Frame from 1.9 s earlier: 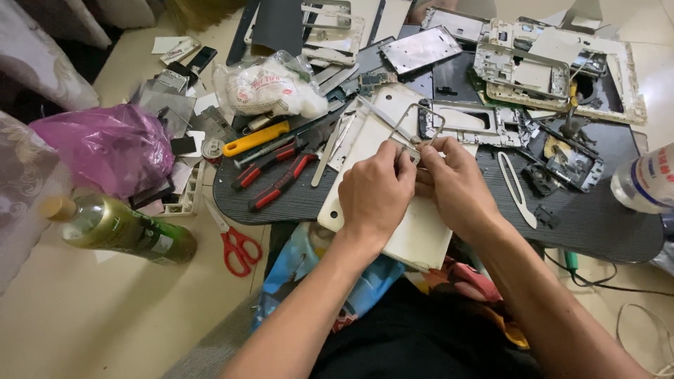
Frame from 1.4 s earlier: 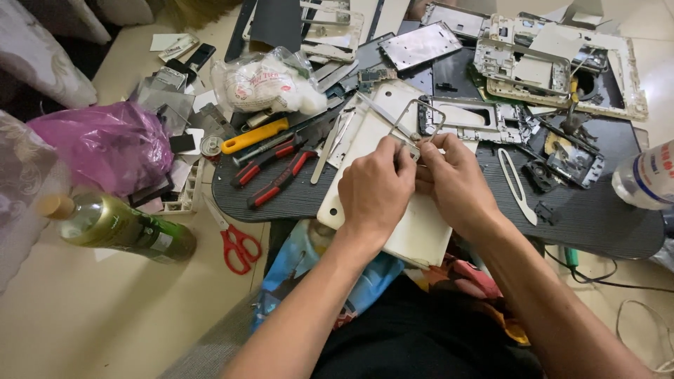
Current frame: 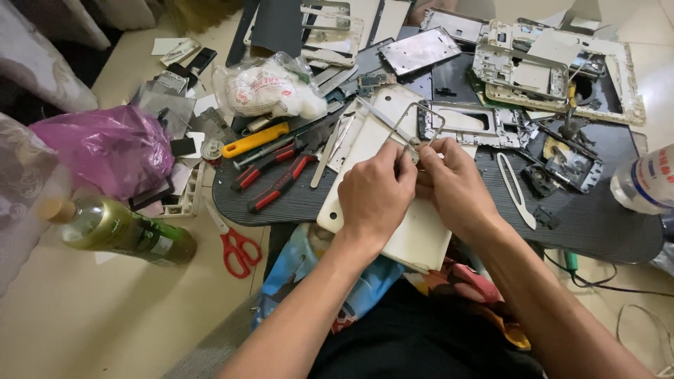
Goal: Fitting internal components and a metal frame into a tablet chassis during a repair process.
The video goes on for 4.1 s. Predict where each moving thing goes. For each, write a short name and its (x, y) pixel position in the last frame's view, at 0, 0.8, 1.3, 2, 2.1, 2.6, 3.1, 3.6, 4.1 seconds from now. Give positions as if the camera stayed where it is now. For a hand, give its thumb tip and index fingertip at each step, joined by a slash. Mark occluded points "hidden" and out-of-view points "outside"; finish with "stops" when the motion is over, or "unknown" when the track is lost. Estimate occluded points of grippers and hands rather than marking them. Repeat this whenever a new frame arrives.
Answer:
thin silver metal phone frame: (415, 137) (416, 137) (418, 164) (411, 164) (411, 164) (411, 166) (405, 169) (398, 168) (400, 181)
small flat black piece: hidden hidden hidden (462, 169) (438, 167) (397, 164) (388, 151) (379, 150) (379, 150)
small silver scraping blade: (404, 151) (406, 150) (370, 142) (372, 159) hidden hidden hidden hidden hidden
left hand: (408, 157)/(401, 169) (410, 159)/(401, 171) (378, 142)/(375, 143) (391, 154)/(385, 145) (422, 174)/(417, 167) (394, 170)/(396, 167) (384, 158)/(379, 151) (371, 162)/(376, 143) (372, 148)/(375, 154)
right hand: (430, 149)/(419, 151) (429, 148)/(419, 150) (444, 143)/(436, 143) (466, 179)/(465, 173) (442, 176)/(443, 172) (410, 136)/(424, 122) (443, 159)/(413, 152) (425, 168)/(422, 161) (422, 194)/(421, 185)

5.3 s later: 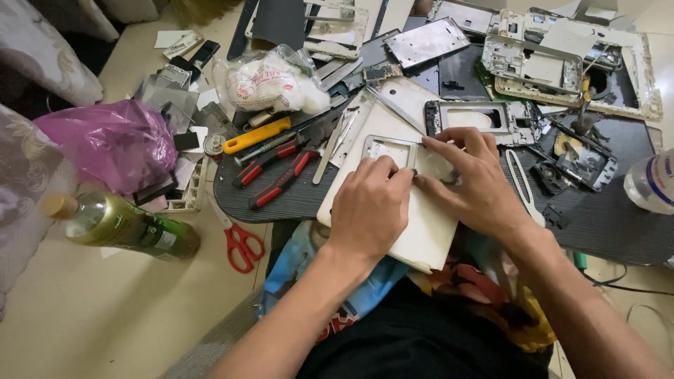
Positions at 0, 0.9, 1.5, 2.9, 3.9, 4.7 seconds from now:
left hand: (401, 178)/(407, 174) (401, 170)/(411, 166) (403, 147)/(403, 148) (396, 155)/(411, 162) (406, 152)/(410, 162) (406, 155)/(408, 164)

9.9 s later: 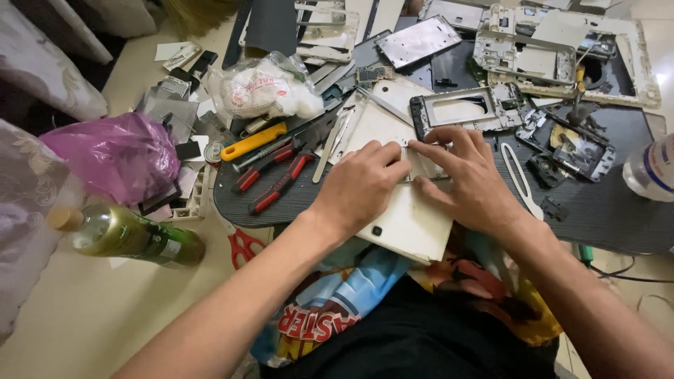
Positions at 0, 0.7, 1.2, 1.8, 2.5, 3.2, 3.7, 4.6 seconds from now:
left hand: (397, 162)/(405, 169) (391, 154)/(400, 151) (398, 170)/(403, 165) (395, 173)/(399, 175) (389, 162)/(390, 158) (396, 175)/(398, 176) (390, 170)/(395, 168) (386, 172)/(392, 177)

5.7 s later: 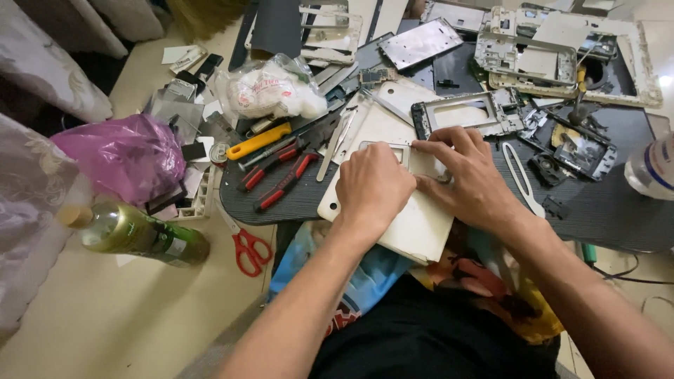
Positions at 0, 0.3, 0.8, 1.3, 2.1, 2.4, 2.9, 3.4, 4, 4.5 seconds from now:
small flat black piece: hidden hidden hidden (399, 161) hidden hidden hidden hidden (365, 137) (355, 133)
left hand: (394, 170)/(396, 188) (396, 167)/(398, 180) (400, 159)/(395, 163) (388, 155)/(394, 156) (398, 167)/(389, 165) (395, 168)/(393, 172) (401, 174)/(390, 173) (401, 174)/(397, 175) (356, 133)/(360, 137) (351, 136)/(344, 127)
right hand: (412, 182)/(411, 145) (415, 180)/(412, 143) (416, 180)/(412, 144) (416, 178)/(412, 141) (414, 179)/(412, 143) (414, 179)/(412, 142) (414, 182)/(413, 143) (414, 180)/(412, 143) (413, 183)/(413, 146) (413, 186)/(401, 177)

